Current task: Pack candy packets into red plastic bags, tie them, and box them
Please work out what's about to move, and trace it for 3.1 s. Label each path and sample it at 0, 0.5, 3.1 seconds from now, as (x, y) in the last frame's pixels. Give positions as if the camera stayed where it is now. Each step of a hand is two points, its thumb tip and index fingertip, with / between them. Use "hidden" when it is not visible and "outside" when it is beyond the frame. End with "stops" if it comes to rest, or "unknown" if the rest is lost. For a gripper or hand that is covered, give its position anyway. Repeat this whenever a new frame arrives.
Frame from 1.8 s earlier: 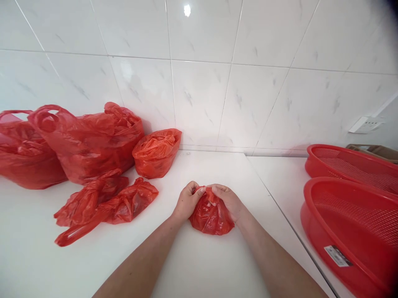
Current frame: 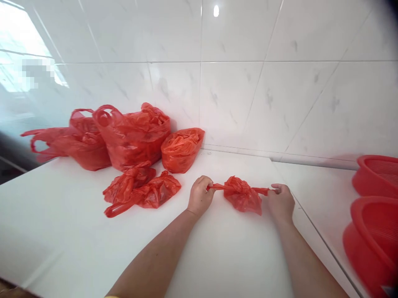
small red plastic bag of candy: (242, 195) (234, 210) hidden
tied red bag with long handle: (155, 191) (155, 191) outside
left hand: (212, 188)/(211, 190) (236, 214)/(235, 188) outside
right hand: (270, 193)/(271, 186) (235, 195)/(231, 192) (236, 198)/(234, 195)

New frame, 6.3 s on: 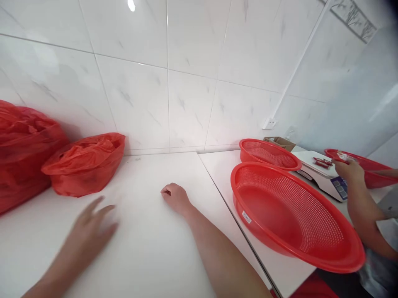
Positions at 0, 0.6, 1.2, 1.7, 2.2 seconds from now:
red bag stuffed with spare bags: (86, 165) (86, 165) (127, 166) (156, 160) (145, 153)
red plastic bag with loop handles: hidden hidden hidden (129, 152) (125, 199)
left hand: (111, 221)/(114, 209) (91, 156)/(78, 144) (110, 184)/(122, 171) (123, 156)/(131, 152) (125, 190)/(120, 194)
right hand: (166, 194)/(162, 196) (164, 194)/(161, 197) (164, 190)/(162, 193) (158, 193)/(156, 175) (149, 186)/(145, 175)

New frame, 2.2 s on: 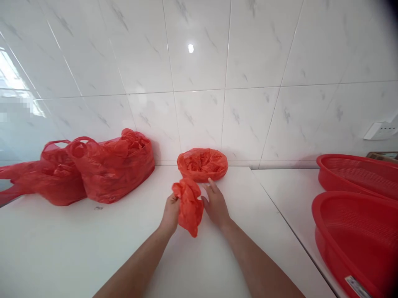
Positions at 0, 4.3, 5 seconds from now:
red plastic bag with loop handles: (189, 206) (209, 223) (205, 221)
left hand: (189, 197)/(185, 200) (195, 221)/(198, 209) (196, 229)/(206, 205)
right hand: (205, 196)/(202, 185) (217, 205)/(215, 207) (222, 197)/(220, 197)

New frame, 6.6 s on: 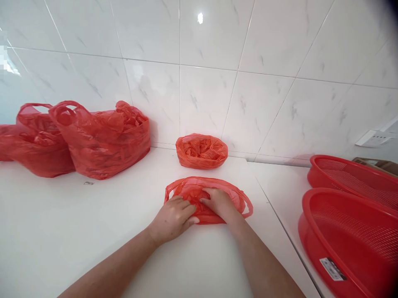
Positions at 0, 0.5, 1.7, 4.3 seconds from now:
red plastic bag with loop handles: (204, 199) (202, 202) (204, 196) (206, 190)
red plastic colander basket: (354, 176) (354, 176) (354, 176) (296, 172)
left hand: (196, 216)/(191, 218) (201, 195)/(198, 184) (204, 206)/(208, 202) (203, 204)/(205, 207)
right hand: (203, 199)/(202, 197) (205, 195)/(201, 190) (212, 187)/(210, 182) (271, 177)/(274, 177)

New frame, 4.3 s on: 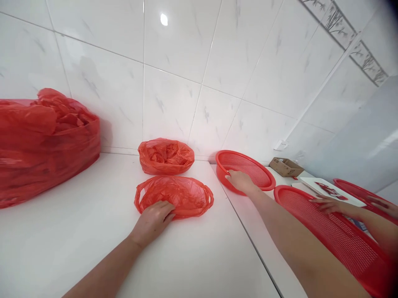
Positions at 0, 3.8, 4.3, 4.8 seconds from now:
red plastic bag with loop handles: (175, 197) (170, 209) (160, 212) (172, 211)
handful of candy packets: hidden (259, 187) (169, 198) (166, 207)
red plastic colander basket: (245, 172) (278, 229) stops
left hand: (172, 213)/(174, 215) (169, 228)/(169, 232) (168, 230)/(168, 238) (172, 234)/(171, 236)
right hand: (228, 177)/(231, 177) (263, 194)/(255, 181) (181, 202)/(167, 197) (166, 215)/(161, 193)

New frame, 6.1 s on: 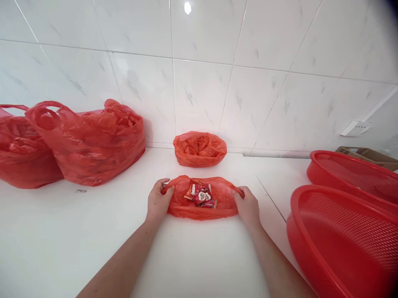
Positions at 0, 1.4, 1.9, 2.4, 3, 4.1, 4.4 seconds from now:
red plastic bag with loop handles: (201, 199) (209, 166) (201, 183) (207, 177) (205, 190) (196, 206) (197, 210)
left hand: (173, 186)/(171, 181) (175, 133)/(167, 113) (164, 176)/(166, 164) (201, 191)/(199, 171) (189, 177)/(193, 176) (188, 184)/(182, 189) (198, 188)/(196, 186)
right hand: (235, 192)/(235, 194) (260, 147)/(257, 145) (260, 170)/(251, 167) (225, 180)/(224, 160) (237, 173)/(223, 164) (196, 190)/(192, 174) (193, 193)/(189, 183)

